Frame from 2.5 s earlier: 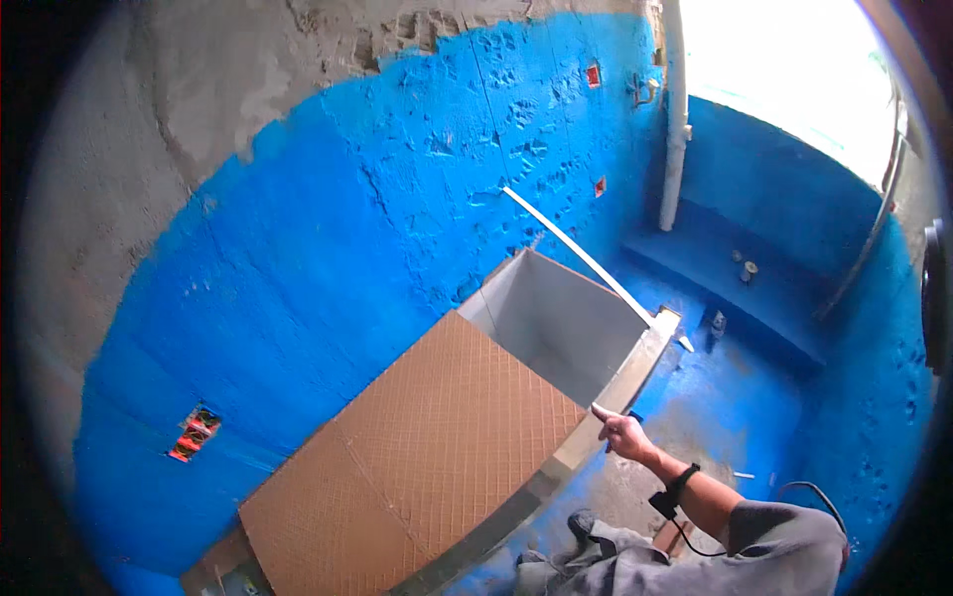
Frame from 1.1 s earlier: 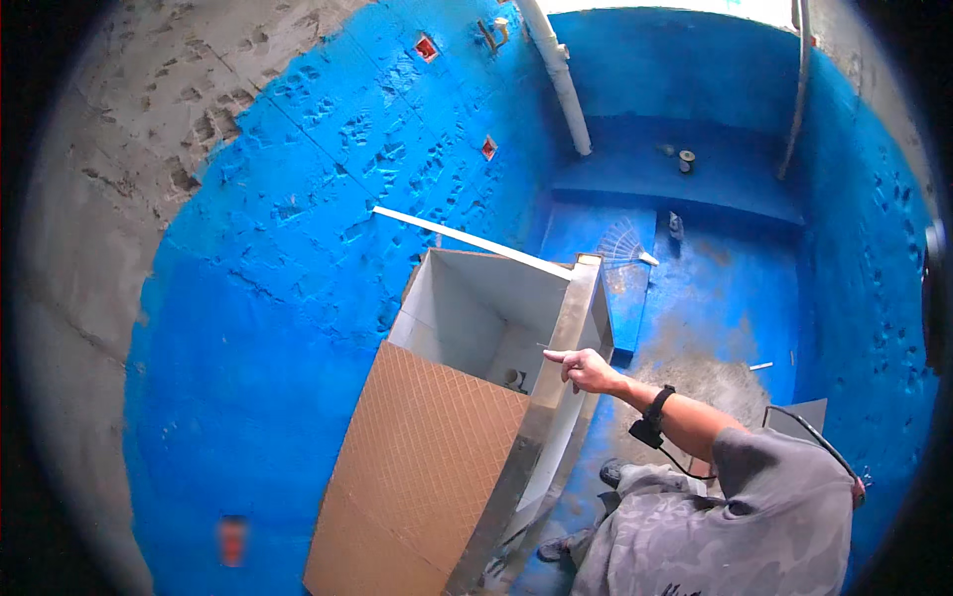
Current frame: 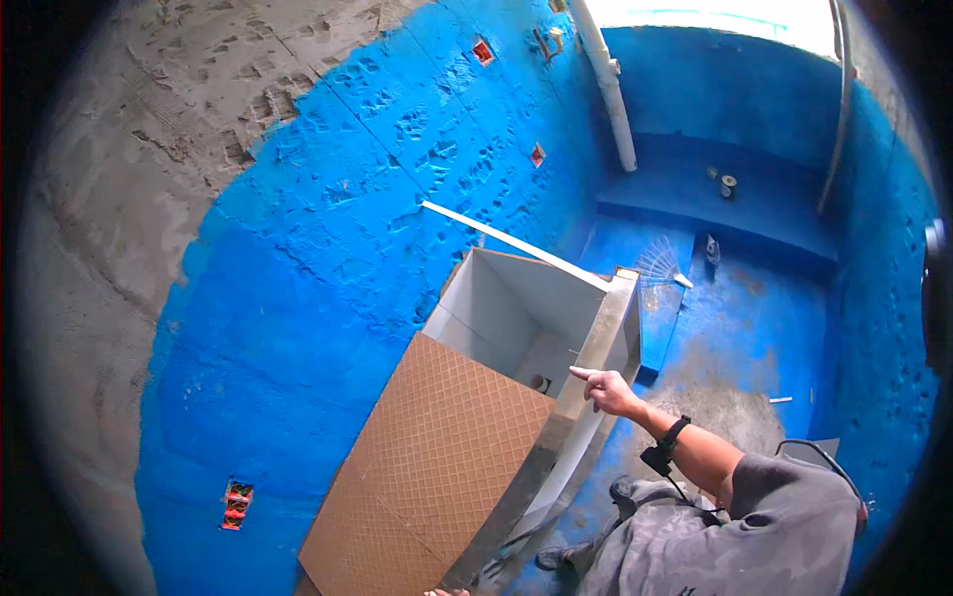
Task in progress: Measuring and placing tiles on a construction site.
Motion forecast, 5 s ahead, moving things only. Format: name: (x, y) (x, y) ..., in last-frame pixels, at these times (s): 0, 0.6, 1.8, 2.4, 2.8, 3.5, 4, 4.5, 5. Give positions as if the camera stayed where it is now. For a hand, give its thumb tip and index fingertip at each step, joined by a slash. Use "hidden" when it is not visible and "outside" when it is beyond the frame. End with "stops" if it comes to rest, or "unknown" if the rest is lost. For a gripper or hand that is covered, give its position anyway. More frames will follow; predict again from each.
right hand: (595, 392)/(589, 398) (595, 392)/(591, 399) (608, 371)/(592, 368) (611, 358)/(587, 346) (614, 357)/(598, 356) (620, 355)/(600, 340) (614, 353)/(618, 357) stops

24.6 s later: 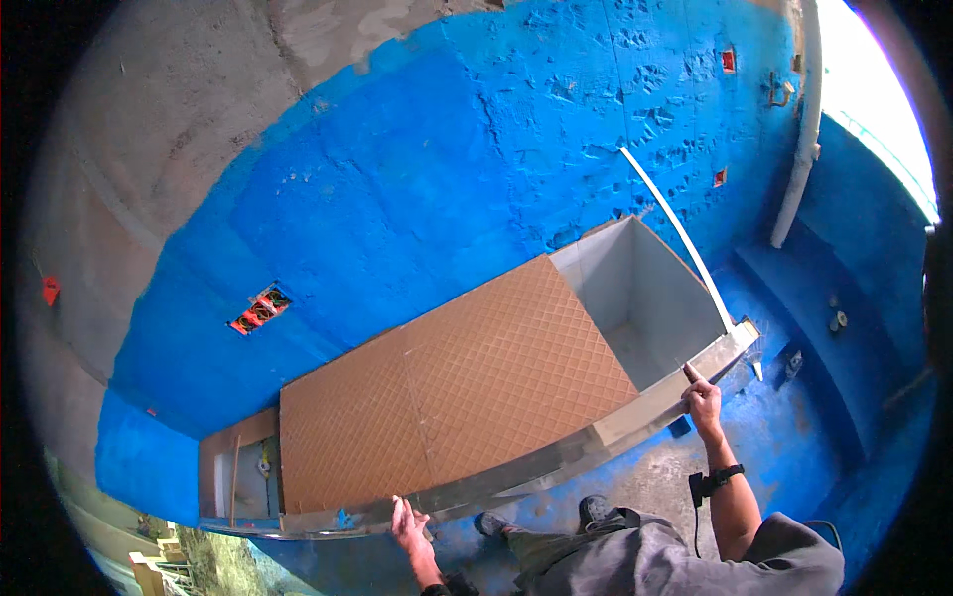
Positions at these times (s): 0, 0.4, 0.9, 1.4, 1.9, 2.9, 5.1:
long white trim strip: (685, 237) (685, 237) (685, 237) (685, 237) (685, 237) (648, 258) (780, 168)
left hand: (406, 505)/(398, 497) (407, 507)/(396, 497) (407, 507)/(399, 497) (412, 503)/(402, 499) (418, 497)/(416, 498) (593, 139)/(592, 161) (723, 73)/(719, 78)
right hand: (692, 393)/(687, 398) (691, 397)/(684, 399) (691, 396)/(681, 398) (673, 360)/(670, 358) (625, 339)/(624, 334) (763, 342)/(764, 344) (787, 258)/(797, 233)

